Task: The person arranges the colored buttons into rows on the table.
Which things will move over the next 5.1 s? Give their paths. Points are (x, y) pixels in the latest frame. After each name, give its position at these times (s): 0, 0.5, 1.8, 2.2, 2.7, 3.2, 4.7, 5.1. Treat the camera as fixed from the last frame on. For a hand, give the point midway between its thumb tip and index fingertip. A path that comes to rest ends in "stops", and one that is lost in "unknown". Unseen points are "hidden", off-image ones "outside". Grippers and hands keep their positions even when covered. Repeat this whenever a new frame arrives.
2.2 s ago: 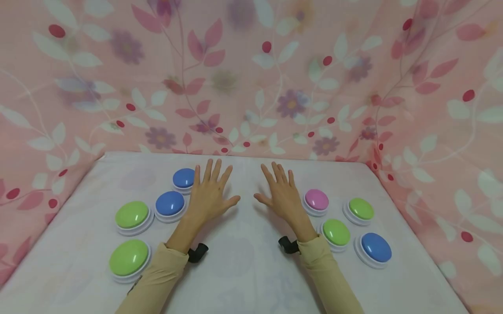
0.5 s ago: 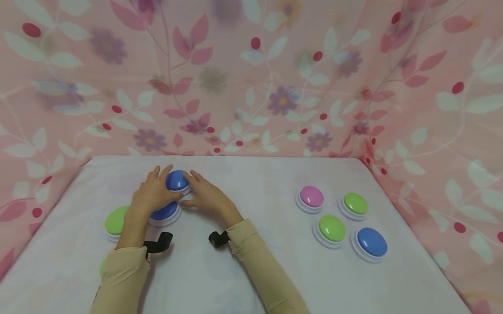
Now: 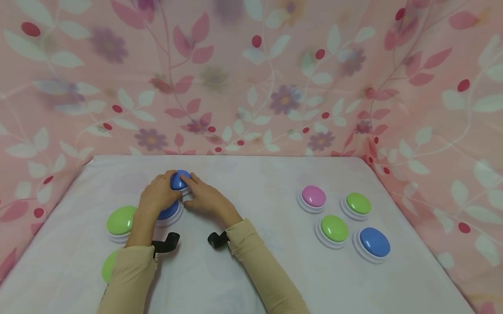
blue button: (180, 182) (181, 182) (204, 184) (210, 194) stops
left hand: (175, 183) (175, 182) (201, 189) (206, 199) (207, 201) (207, 202) (159, 206) (160, 211)
right hand: (181, 189) (183, 188) (204, 185) (210, 194) (211, 197) (212, 196) (167, 207) (168, 208)

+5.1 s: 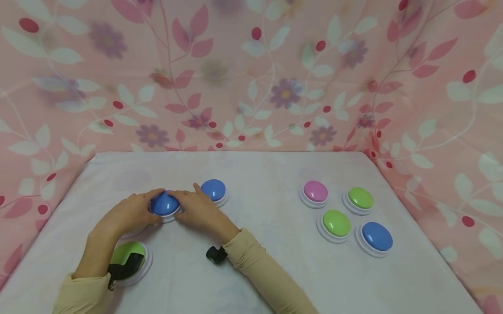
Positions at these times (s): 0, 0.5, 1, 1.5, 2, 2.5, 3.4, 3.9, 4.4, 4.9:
blue button: (165, 205) (166, 205) (166, 199) (175, 185) (206, 177) (233, 175) (246, 188) stops
left hand: (162, 207) (161, 206) (160, 199) (168, 186) (199, 177) (227, 178) (242, 189) (241, 190) (241, 190) (244, 187)
right hand: (170, 205) (169, 205) (169, 198) (177, 186) (208, 176) (234, 174) (248, 186) (248, 189) (248, 189) (253, 183)

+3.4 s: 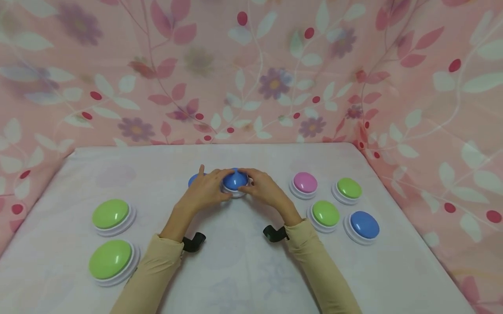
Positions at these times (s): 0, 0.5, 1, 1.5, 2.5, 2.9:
left hand: (230, 183) (230, 184) (230, 185) (233, 181) (291, 183) (302, 194)
right hand: (237, 180) (237, 183) (237, 183) (242, 177) (305, 170) (311, 184)

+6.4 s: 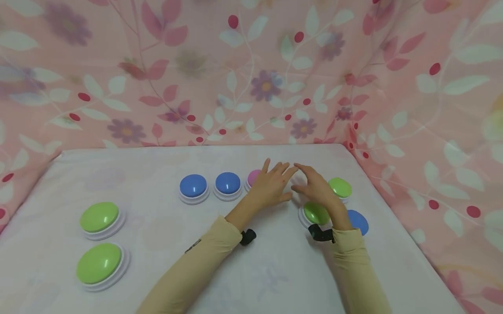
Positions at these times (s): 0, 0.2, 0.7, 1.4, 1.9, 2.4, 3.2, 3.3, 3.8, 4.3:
green button: (340, 188) (340, 188) (340, 188) (339, 187) (332, 181) (312, 175) (290, 180) stops
left hand: (293, 182) (315, 184) (333, 193) (333, 194) (330, 191) (310, 184) (286, 189) stops
right hand: (292, 176) (316, 175) (336, 188) (335, 188) (331, 181) (312, 175) (288, 180) stops

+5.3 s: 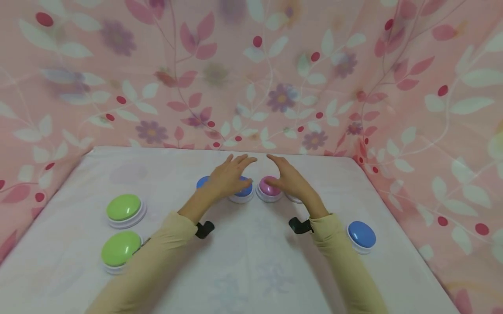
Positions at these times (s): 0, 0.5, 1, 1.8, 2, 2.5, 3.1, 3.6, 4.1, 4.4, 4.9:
green button: (125, 209) (125, 209) (125, 209) (124, 209) (125, 209) (125, 209) (131, 199) (158, 185) (193, 188) (206, 197) (211, 209)
left hand: (252, 171) (162, 171) (127, 196) (128, 208) (127, 209) (128, 209) (133, 200) (159, 188) (194, 189) (205, 200) (208, 212)
right hand: (265, 168) (188, 179) (128, 206) (130, 214) (131, 214) (131, 213) (136, 204) (161, 190) (194, 190) (207, 198) (209, 210)

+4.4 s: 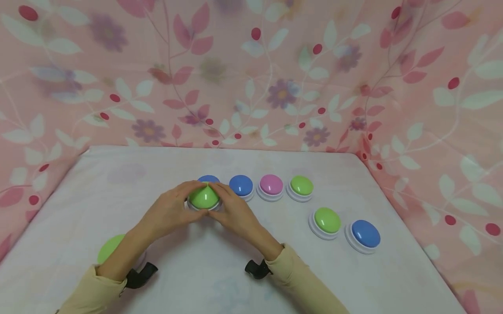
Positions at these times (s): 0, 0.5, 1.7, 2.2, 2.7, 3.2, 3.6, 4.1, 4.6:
green button: (204, 199) (209, 210) (207, 217) stops
green button: (112, 250) (112, 250) (112, 250) (112, 250) (112, 250) (112, 250) (112, 250) (127, 254) (126, 256)
left hand: (203, 201) (206, 214) (202, 219) (200, 217) (190, 213) (143, 223) (126, 244) (129, 253) (125, 256)
right hand: (205, 199) (208, 211) (207, 217) (205, 217) (203, 209) (161, 221) (129, 253) (129, 265) (129, 266)

